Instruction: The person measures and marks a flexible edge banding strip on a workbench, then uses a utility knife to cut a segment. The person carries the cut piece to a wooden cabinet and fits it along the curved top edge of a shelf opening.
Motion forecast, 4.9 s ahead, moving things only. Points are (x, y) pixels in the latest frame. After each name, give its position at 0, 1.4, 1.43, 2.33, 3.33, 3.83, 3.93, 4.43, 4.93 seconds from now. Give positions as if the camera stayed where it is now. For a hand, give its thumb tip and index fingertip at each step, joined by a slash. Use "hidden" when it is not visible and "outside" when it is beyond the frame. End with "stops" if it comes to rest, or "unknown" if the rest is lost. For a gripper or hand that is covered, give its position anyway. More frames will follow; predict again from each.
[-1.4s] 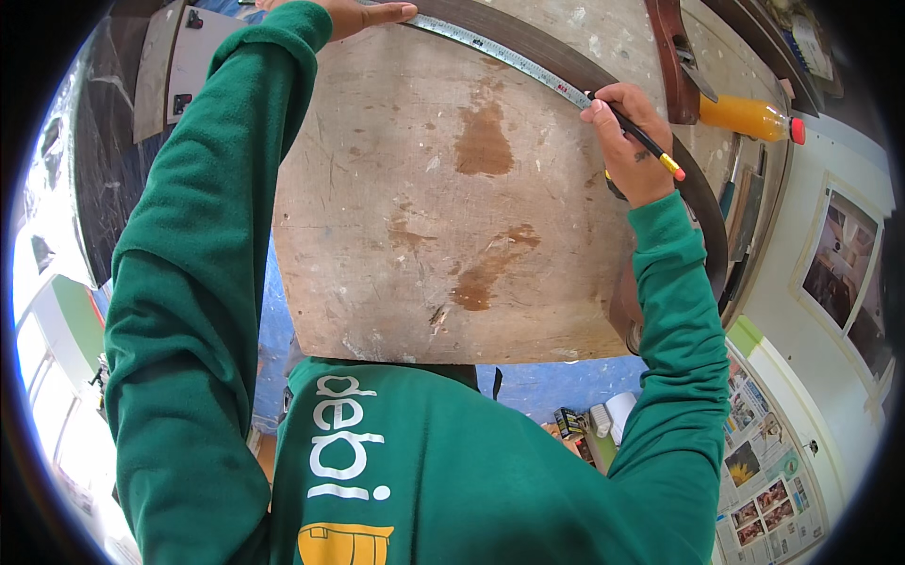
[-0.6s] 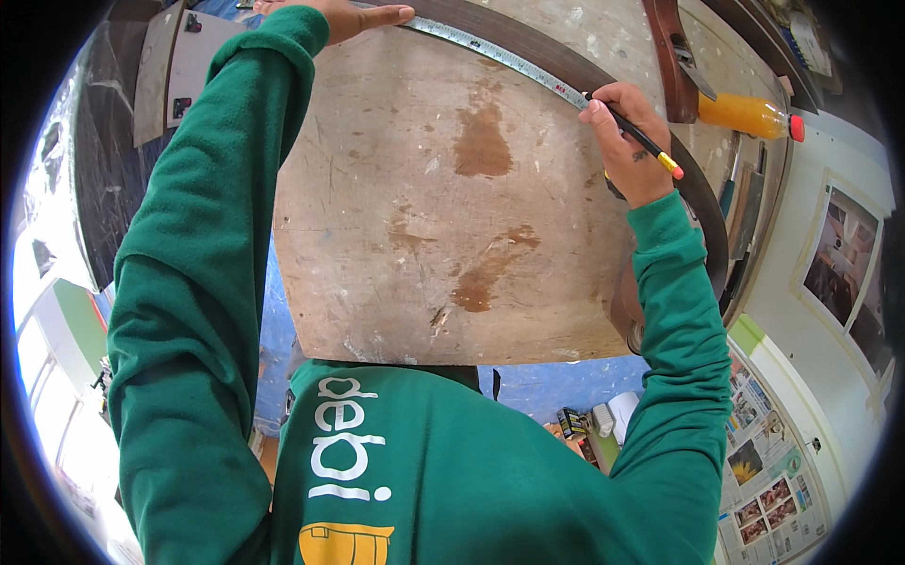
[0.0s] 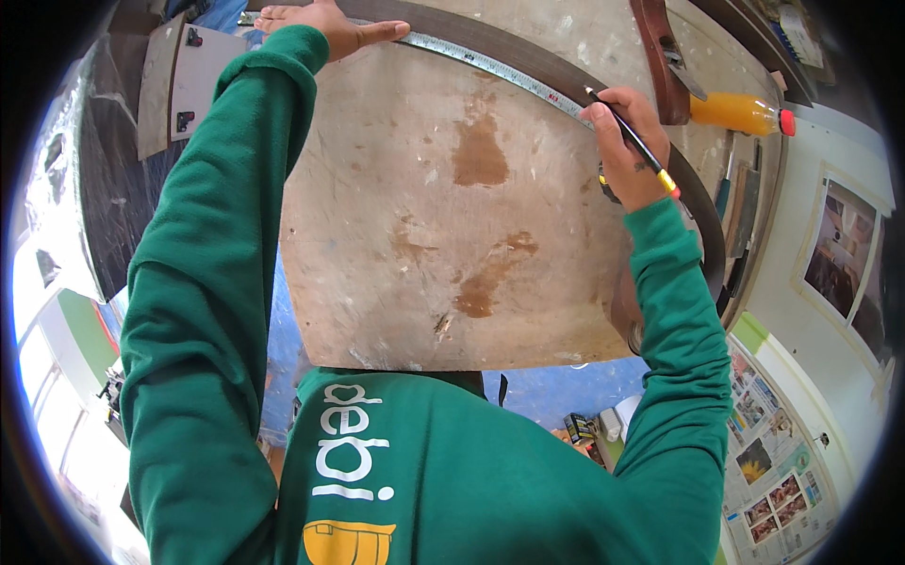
yellow and black tape measure: (608, 184) (591, 216) (589, 228) (472, 411) (430, 469) (724, 330) (724, 312) stops
black pencil with red eraser: (633, 141) (584, 265) (581, 279) (510, 430) (447, 489) (717, 334) (719, 316) (708, 346) hidden
roll of brown edge banding: (676, 271) (653, 289) (654, 292) (662, 294) stops
left hand: (392, 34)/outside (272, 100)/(254, 96) (270, 112)/(253, 109) (309, 334)/(319, 314) (317, 447)/(328, 409) outside outside unknown
right hand: (594, 104)/(600, 99) (588, 230)/(595, 217) (585, 245)/(592, 234) (460, 433)/(496, 395) (400, 488)/(447, 475) (724, 318)/(739, 322) (727, 300)/(741, 305) (718, 333)/(729, 330) (608, 359)/(604, 359)

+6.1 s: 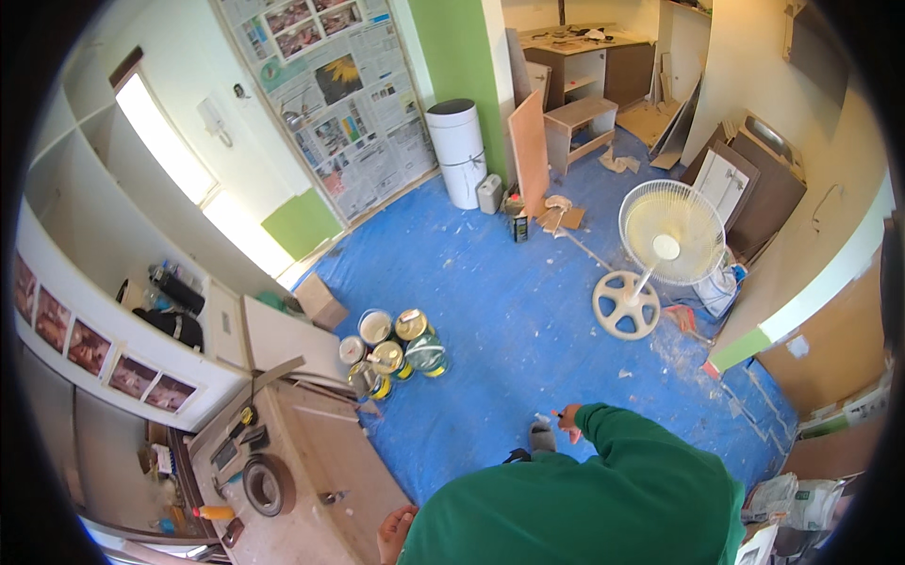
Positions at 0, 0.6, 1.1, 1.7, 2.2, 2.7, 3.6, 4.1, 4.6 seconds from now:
black pencil with red eraser: hidden (595, 374) (598, 315) (586, 164) (634, 147) hidden hidden (645, 102) (589, 49)
left hand: (407, 516)/(408, 510) (430, 452)/(423, 455) (440, 262)/(435, 268) (434, 281)/(431, 289) (503, 177)/(499, 182) (567, 163)/(561, 167) (583, 121)/(577, 125) (582, 105)/(583, 109) (607, 116)/(610, 121)
right hand: (561, 428)/(566, 432) (585, 368)/(588, 377) (594, 312)/(592, 314) (580, 158)/(573, 166) (628, 141)/(625, 146) (657, 215)/(661, 217) (673, 146)/(675, 148) (642, 99)/(644, 102) (588, 48)/(591, 49)

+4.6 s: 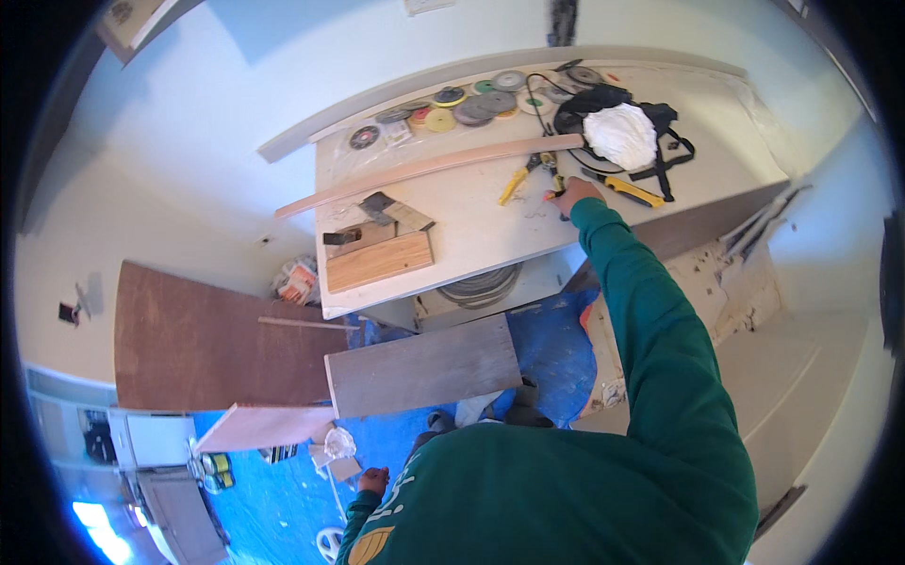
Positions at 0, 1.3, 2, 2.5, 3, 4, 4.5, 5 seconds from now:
black pencil with red eraser: (557, 195) (722, 281) hidden hidden hidden hidden hidden hidden
yellow-handled tin snips: (540, 165) (735, 198) (686, 352) (556, 379) (444, 390) (267, 472) (212, 494) (210, 474)
long thin wooden strip: (427, 165) (426, 175) (407, 114) (187, 370) (280, 541) outside (301, 559) (291, 549)
left hand: (385, 467)/(386, 474) (422, 186)/(416, 168) (383, 137)/(384, 128) (244, 423)/(218, 421) (312, 540)/(310, 547) outside outside (305, 562)/(316, 564)
right hand: (551, 194)/(569, 192) (722, 254)/(726, 254) (679, 384)/(688, 386) (584, 363)/(589, 356) (502, 378)/(505, 364) (286, 464)/(283, 450) (221, 488)/(222, 481) (220, 470)/(220, 463)

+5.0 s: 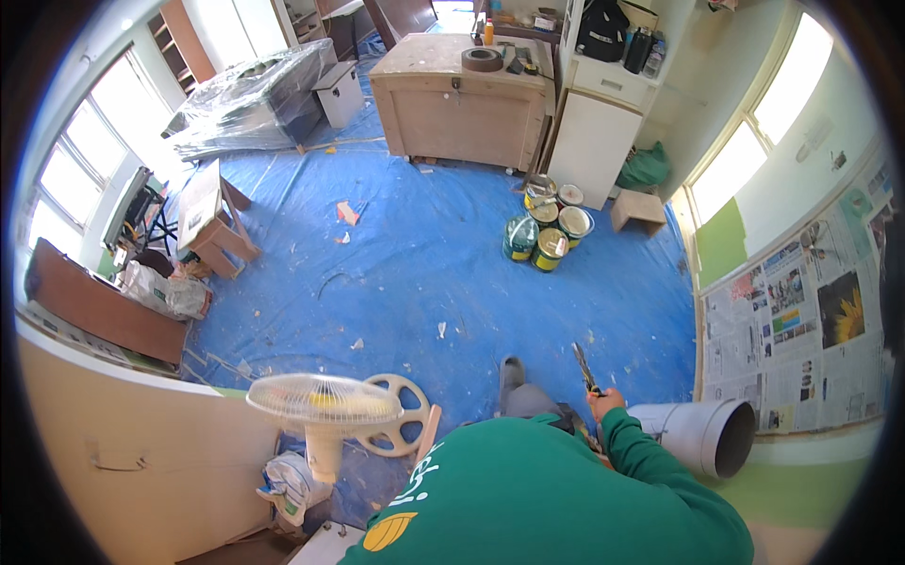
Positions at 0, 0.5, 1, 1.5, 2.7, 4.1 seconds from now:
yellow-handled tin snips: (587, 374) (565, 258) (515, 153) (514, 56) (503, 53) (513, 53)
long thin wooden strip: (427, 435) (423, 346) (384, 252) (354, 167) (367, 129) (331, 102)
left hand: (412, 476)/(403, 478) (414, 377)/(406, 382) (385, 280)/(377, 280) (358, 197)/(350, 195) (376, 147)/(366, 147) (344, 117)/(330, 114)
right hand: (586, 398)/(595, 402) (572, 278)/(585, 275) (520, 175)/(529, 173) (515, 72)/(521, 72) (513, 61)/(513, 57) (510, 51)/(511, 52)

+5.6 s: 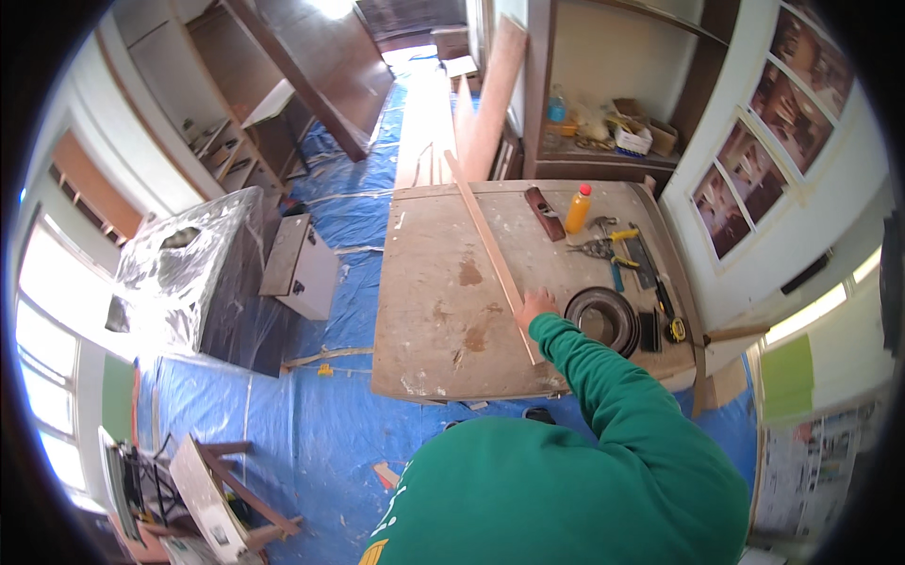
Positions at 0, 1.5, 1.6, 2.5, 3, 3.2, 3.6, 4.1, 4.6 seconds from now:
left hand: (410, 492)/(407, 498) (551, 545)/(545, 537) (553, 544)/(547, 536) outside outside outside outside outside unknown
right hand: (518, 305)/(526, 301) outside outside outside unknown

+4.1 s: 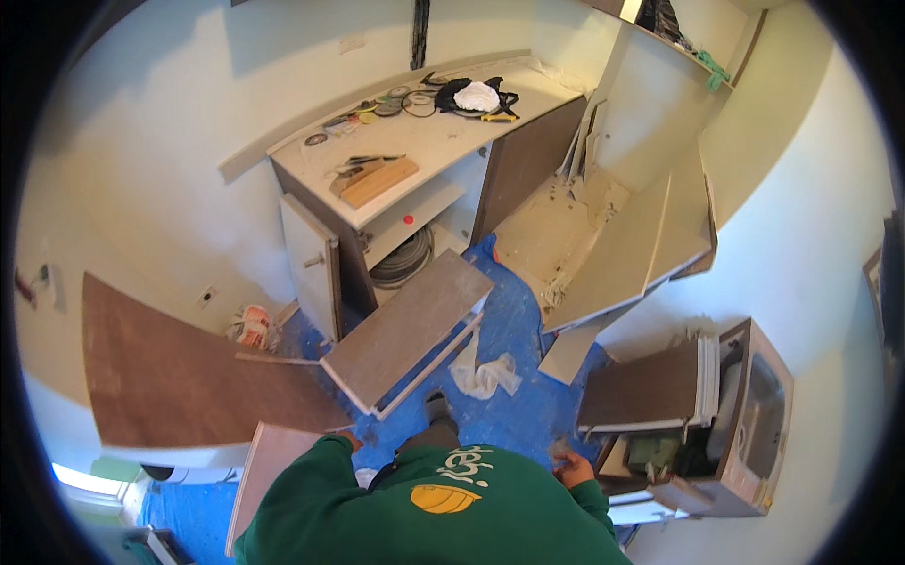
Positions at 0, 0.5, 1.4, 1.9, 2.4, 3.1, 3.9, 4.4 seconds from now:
yellow and black utility knife: (496, 117) (496, 117) (484, 126) (488, 124) (449, 269) (382, 530) outside outside
left hand: (368, 441)/(355, 436) (404, 330)/(400, 335) (491, 479)/(485, 481) (480, 464)/(481, 471) (514, 472)/(514, 475) (476, 547)/(475, 544) outside outside
right hand: (552, 463)/(553, 459) (556, 334)/(561, 340) (497, 130)/(490, 127) (487, 130)/(473, 143) (440, 265)/(439, 284) (384, 512)/(388, 501) outside outside

